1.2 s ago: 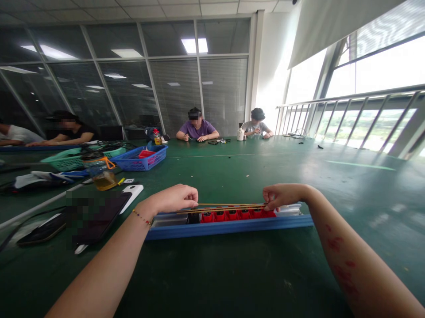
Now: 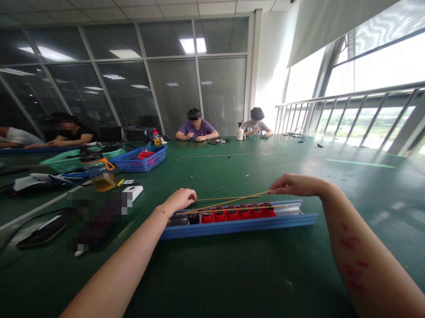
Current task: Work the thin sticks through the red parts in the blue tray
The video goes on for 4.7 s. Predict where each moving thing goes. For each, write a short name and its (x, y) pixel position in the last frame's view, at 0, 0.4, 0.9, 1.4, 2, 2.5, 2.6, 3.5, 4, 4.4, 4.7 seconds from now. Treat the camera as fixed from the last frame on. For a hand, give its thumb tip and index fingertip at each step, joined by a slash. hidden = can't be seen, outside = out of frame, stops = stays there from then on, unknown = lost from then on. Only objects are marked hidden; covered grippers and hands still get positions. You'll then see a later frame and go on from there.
thin brass-colored stick: (227, 199) (228, 199) (228, 199) (228, 199) (228, 199) (228, 199) (228, 199) (226, 199) (227, 201) (226, 201) (228, 182)
thin brass-colored stick: (227, 202) (243, 185) (231, 196) (230, 199) (230, 199) (230, 199) (230, 199) (228, 198) (227, 200) (227, 200) (228, 182)
thin brass-colored stick: (222, 209) (222, 209) (222, 209) (222, 209) (224, 203) (236, 195) (232, 198) (228, 197) (227, 200) (227, 200) (228, 183)
left hand: (185, 196)/(186, 196) (185, 196)/(186, 197) (190, 197)/(185, 198) (188, 197)/(186, 198) (188, 197)/(186, 198) (191, 193)/(185, 198) (191, 196)/(185, 198) (182, 197)/(183, 198) (187, 200)/(187, 198) (181, 199)/(185, 199) (185, 184)/(188, 184)
right hand: (265, 188)/(261, 191) (285, 172)/(277, 174) (253, 187)/(250, 189) (255, 191)/(251, 190) (260, 187)/(258, 191) (266, 184)/(264, 186) (257, 188)/(257, 189) (246, 191)/(242, 192) (249, 192)/(244, 193) (248, 194)/(243, 193) (249, 177)/(247, 177)

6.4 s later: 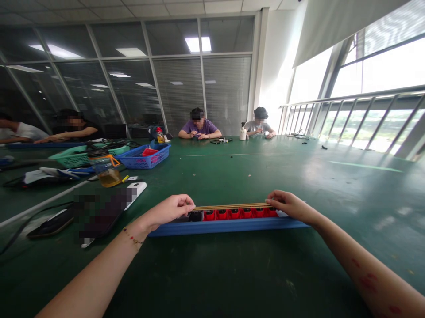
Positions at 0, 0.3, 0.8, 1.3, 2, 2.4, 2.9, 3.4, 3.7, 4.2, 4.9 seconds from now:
thin brass-colored stick: (232, 205) (232, 205) (231, 204) (221, 176) (231, 200) stops
thin brass-colored stick: (232, 207) (232, 207) (230, 207) (229, 207) (241, 195) (243, 197) (232, 198) stops
thin brass-colored stick: (232, 208) (232, 208) (227, 208) (227, 208) (227, 208) (227, 208) (227, 208) (227, 208) (228, 208) (242, 185) (232, 198)
left hand: (187, 201)/(185, 203) (186, 200)/(182, 205) (185, 198)/(184, 199) (171, 177)/(172, 176) (188, 196)/(186, 196) stops
right hand: (258, 196)/(258, 198) (258, 196)/(257, 198) (259, 196)/(257, 199) (267, 197)/(268, 201) (279, 177)/(277, 185) (273, 184)/(276, 190) (255, 194)/(255, 192) (262, 190)/(260, 189) (268, 200)/(270, 200) (278, 170)/(275, 175) (257, 193)/(254, 192)

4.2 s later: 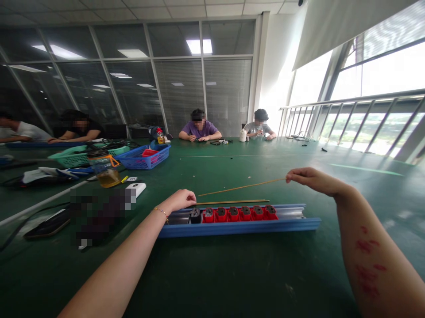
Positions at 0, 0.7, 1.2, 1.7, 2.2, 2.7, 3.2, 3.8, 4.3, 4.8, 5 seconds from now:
thin brass-colored stick: (231, 203) (231, 203) (231, 203) (231, 203) (228, 201) (233, 185) (231, 202) (231, 206) (229, 206) (228, 200) (221, 184)
thin brass-colored stick: (233, 202) (233, 202) (233, 202) (233, 202) (228, 200) (233, 185) (231, 203) (231, 208) (229, 208) stops
thin brass-colored stick: (242, 187) (231, 200) (233, 200) (233, 200) (228, 200) (233, 185) (231, 204) (231, 209) (229, 209) stops
left hand: (188, 197)/(186, 198) (189, 199)/(186, 199) (187, 199)/(186, 199) (181, 198)/(186, 198) (182, 196)/(185, 197) (189, 183)/(190, 182) (186, 192)/(185, 195) (187, 199)/(187, 203) (182, 199)/(179, 206) (178, 190)/(179, 191) (170, 179)/(171, 180)
right hand: (278, 173)/(275, 178) (257, 195)/(253, 195) (265, 187)/(260, 187) (258, 192)/(253, 190) (253, 195)/(247, 194) (257, 181)/(256, 182) (258, 191)/(259, 196) (255, 196)/(257, 200) (256, 197)/(256, 201) (259, 191)/(257, 198) (265, 187)/(264, 193)

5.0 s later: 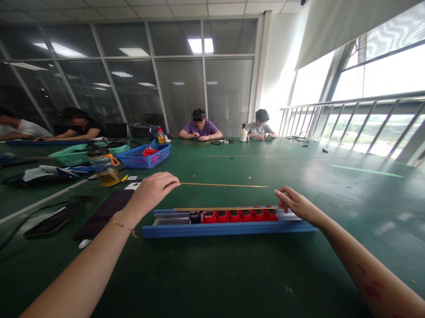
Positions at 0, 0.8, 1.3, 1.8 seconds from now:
thin brass-colored stick: (222, 185) (225, 200) stops
thin brass-colored stick: (226, 208) (238, 197) (238, 195) (226, 199)
left hand: (171, 180)/(171, 180) (183, 195)/(182, 197) (183, 188)/(181, 192) (178, 205)/(177, 207)
right hand: (265, 188)/(265, 194) (278, 176)/(280, 186) (267, 183)/(272, 189) (249, 194)/(250, 193)

